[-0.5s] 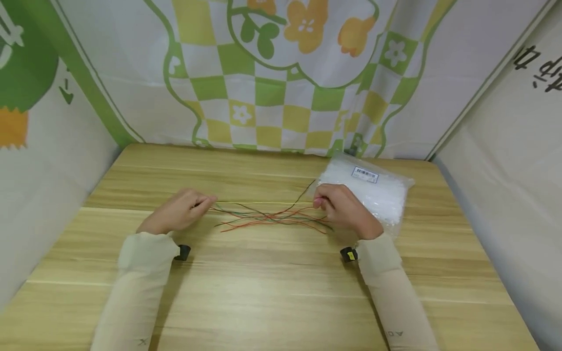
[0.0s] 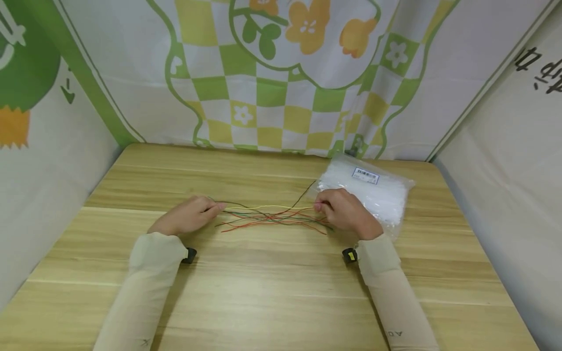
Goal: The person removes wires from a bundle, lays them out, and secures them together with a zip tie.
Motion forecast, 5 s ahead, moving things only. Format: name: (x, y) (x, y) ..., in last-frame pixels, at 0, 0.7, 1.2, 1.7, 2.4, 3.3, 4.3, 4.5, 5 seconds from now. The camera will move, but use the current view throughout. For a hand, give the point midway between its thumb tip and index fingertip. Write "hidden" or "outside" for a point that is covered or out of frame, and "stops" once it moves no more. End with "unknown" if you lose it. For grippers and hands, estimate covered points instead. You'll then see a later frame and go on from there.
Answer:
left hand: (209, 212) (215, 219) (212, 220) (225, 223) (251, 230) (267, 240) (266, 232) (269, 229) (264, 231)
right hand: (309, 208) (306, 217) (309, 213) (302, 213) (276, 226) (258, 238) (266, 228) (265, 226) (273, 224)

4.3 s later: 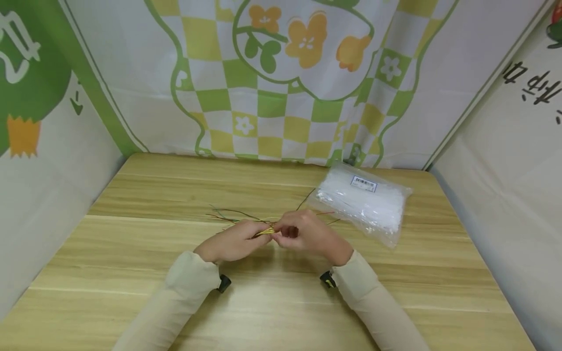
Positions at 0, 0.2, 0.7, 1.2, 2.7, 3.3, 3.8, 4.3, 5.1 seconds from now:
yellow wire: (266, 232) (266, 232) (275, 229) (271, 231) (273, 217) (272, 210) (273, 214) (272, 217) (272, 220)
left hand: (267, 238) (269, 235) (265, 237) (257, 233) (220, 219) (215, 213) (216, 221) (216, 217) (221, 227)
right hand: (267, 234) (266, 232) (274, 229) (278, 226) (317, 214) (313, 211) (315, 209) (312, 216) (306, 223)

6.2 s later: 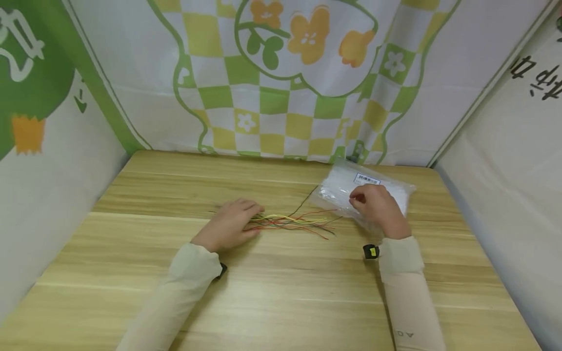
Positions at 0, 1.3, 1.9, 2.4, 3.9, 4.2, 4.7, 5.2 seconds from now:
white zip tie: hidden hidden hidden hidden (291, 252) (286, 257) (283, 243) (282, 240)
left hand: (254, 220) (249, 228) stops
right hand: (340, 201) (339, 205) (342, 204) (341, 197) (284, 242) (281, 249) (281, 243) (281, 243)

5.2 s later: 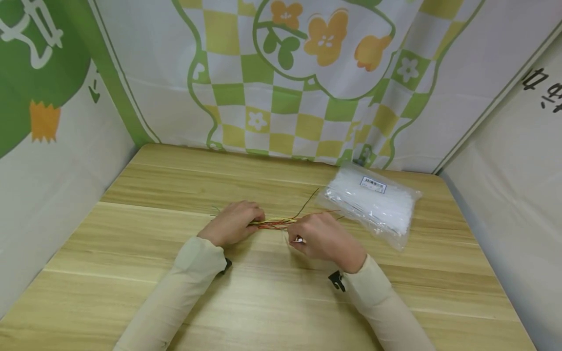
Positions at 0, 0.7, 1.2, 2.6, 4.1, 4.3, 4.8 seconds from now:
white zip tie: (290, 239) (281, 233) (277, 227) (279, 222) (277, 212) (279, 213) (282, 223)
left hand: (253, 227) (255, 223) (258, 208) (262, 204) (271, 195) (273, 199) (277, 207)
right hand: (288, 242) (281, 245) (280, 246) (282, 245) (273, 234) (273, 224) (278, 212)

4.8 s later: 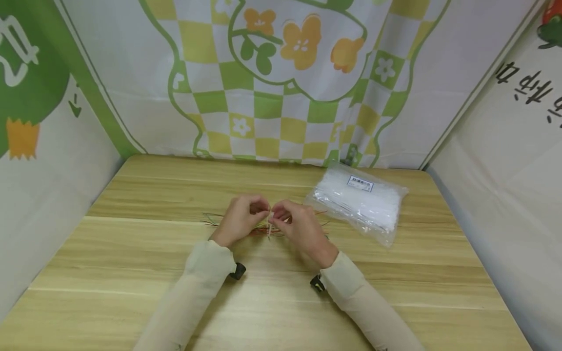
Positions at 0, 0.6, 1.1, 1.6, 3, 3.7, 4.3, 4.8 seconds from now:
left hand: (264, 210) (266, 213) (265, 212) (265, 212) (272, 217) (270, 220) (268, 217) (265, 220)

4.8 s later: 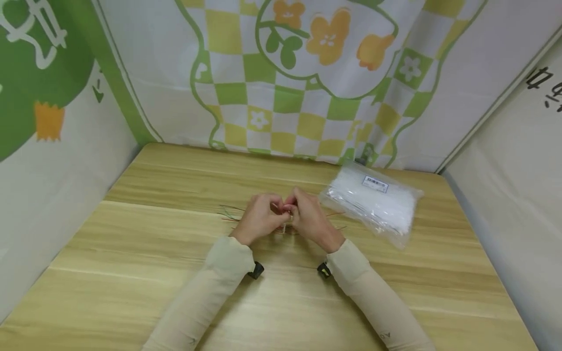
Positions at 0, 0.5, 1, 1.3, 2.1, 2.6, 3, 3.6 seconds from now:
white zip tie: (284, 224) (284, 222) (288, 221) (290, 215) (300, 212) (299, 203) (287, 187) (286, 205)
left hand: (280, 215) (282, 214) (283, 219) (283, 224) (286, 226) (284, 225) (278, 218) (269, 218)
right hand: (281, 204) (276, 207) (288, 203) (286, 198) (292, 199) (290, 192) (279, 206) (286, 217)

